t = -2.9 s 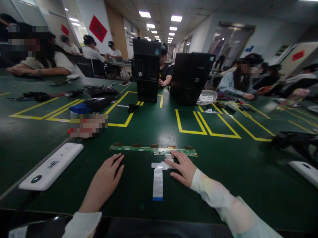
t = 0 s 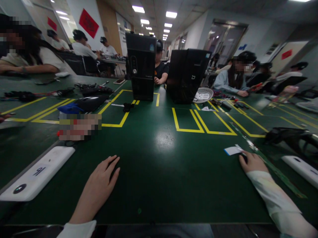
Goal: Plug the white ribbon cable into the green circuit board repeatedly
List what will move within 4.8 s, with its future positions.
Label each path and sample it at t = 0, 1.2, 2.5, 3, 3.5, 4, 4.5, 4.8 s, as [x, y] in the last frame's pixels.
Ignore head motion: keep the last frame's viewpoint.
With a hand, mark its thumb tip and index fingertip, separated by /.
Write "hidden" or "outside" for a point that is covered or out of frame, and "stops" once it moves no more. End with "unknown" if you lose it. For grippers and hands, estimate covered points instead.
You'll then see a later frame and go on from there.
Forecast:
white ribbon cable: [235, 150] [130, 187] stops
long green circuit board: [258, 152] [258, 152] [250, 151] [241, 160] [204, 148] [163, 145] [153, 146] [154, 146]
right hand: [241, 153]/[242, 152] [140, 195]/[134, 181] [243, 153]/[247, 152] [242, 168]/[239, 163] [204, 158]/[202, 150] [164, 160]/[163, 150] [156, 164]/[155, 150] [175, 156]/[170, 148]

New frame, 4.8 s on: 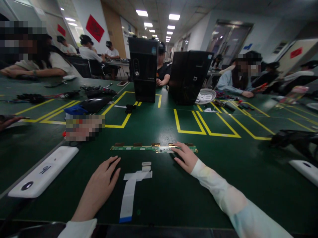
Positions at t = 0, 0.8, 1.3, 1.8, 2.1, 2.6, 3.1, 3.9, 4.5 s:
white ribbon cable: [130, 186] [129, 188] [144, 182] [152, 172] stops
left hand: [119, 169]/[119, 159] [139, 180]/[147, 168] [158, 184]/[165, 169] [170, 181]/[170, 162] [171, 180]/[170, 162] [169, 177]/[170, 161] [169, 175]/[171, 160] [109, 175]/[110, 163] [112, 170]/[111, 159]
right hand: [175, 158]/[171, 149] [172, 165]/[169, 152] [174, 163]/[170, 153] [174, 164]/[170, 154] [175, 164]/[170, 154] [175, 165]/[170, 154] [175, 165]/[170, 154] [175, 164]/[170, 153] [170, 172]/[163, 159]

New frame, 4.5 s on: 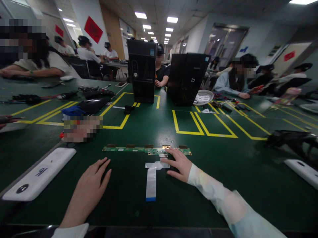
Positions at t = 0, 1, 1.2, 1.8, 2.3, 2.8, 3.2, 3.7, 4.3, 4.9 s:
white ribbon cable: [152, 175] [224, 189] [235, 184] [238, 165] [241, 152] [235, 155] [178, 156] [126, 185] stops
long green circuit board: [147, 150] [228, 168] [250, 175] [256, 163] [260, 155] [263, 158] stops
right hand: [168, 173]/[162, 160] [246, 204]/[238, 186] [260, 205]/[251, 190] unknown

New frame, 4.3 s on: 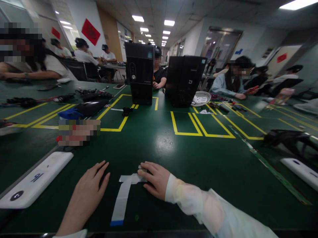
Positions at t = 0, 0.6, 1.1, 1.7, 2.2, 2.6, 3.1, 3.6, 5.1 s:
white ribbon cable: [124, 189] [125, 190] [125, 190] [125, 190] [125, 190] [125, 190] [125, 190] [125, 190] [149, 177]
long green circuit board: [261, 158] [261, 158] [260, 157] [250, 169] [228, 163] [185, 150] [144, 152] stops
left hand: [109, 175]/[107, 164] [109, 175]/[107, 164] [109, 175]/[107, 164] [109, 175]/[107, 164] [109, 175]/[107, 163] [109, 175]/[108, 163] [109, 175]/[107, 163] [110, 175]/[108, 164] [166, 183]/[163, 164]
right hand: [144, 187]/[138, 172] [195, 142]/[198, 133] [243, 150]/[250, 151] [244, 174]/[249, 169] [222, 170]/[221, 162] [185, 161]/[182, 152] [145, 169]/[145, 155] [165, 163]/[161, 154] [168, 166]/[164, 155]

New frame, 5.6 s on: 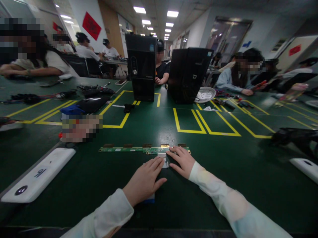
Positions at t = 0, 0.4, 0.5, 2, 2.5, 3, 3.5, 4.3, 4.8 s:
white ribbon cable: [150, 175] [150, 175] [150, 175] [150, 174] [166, 181] [224, 187] [239, 168] [231, 149] [226, 139]
long green circuit board: [145, 149] [145, 150] [145, 149] [145, 151] [162, 155] [231, 167] [256, 162] [255, 150] [255, 144]
left hand: [167, 180]/[165, 161] [165, 177]/[166, 161] [165, 176]/[166, 161] [117, 171]/[115, 160] stops
right hand: [170, 164]/[166, 152] [171, 165]/[166, 153] [170, 165]/[166, 152] [163, 173]/[157, 159] [181, 179]/[173, 165] [243, 196]/[235, 180] [256, 179]/[253, 171] unknown

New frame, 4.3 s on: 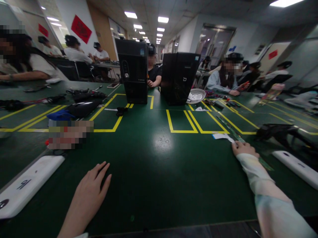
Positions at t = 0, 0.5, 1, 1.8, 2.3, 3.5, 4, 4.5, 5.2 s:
white ribbon cable: [221, 146] [217, 138] [168, 141] [126, 189] stops
long green circuit board: [240, 146] [240, 140] [240, 140] [240, 140] [240, 140] [236, 145] [233, 155] [233, 157] [194, 154]

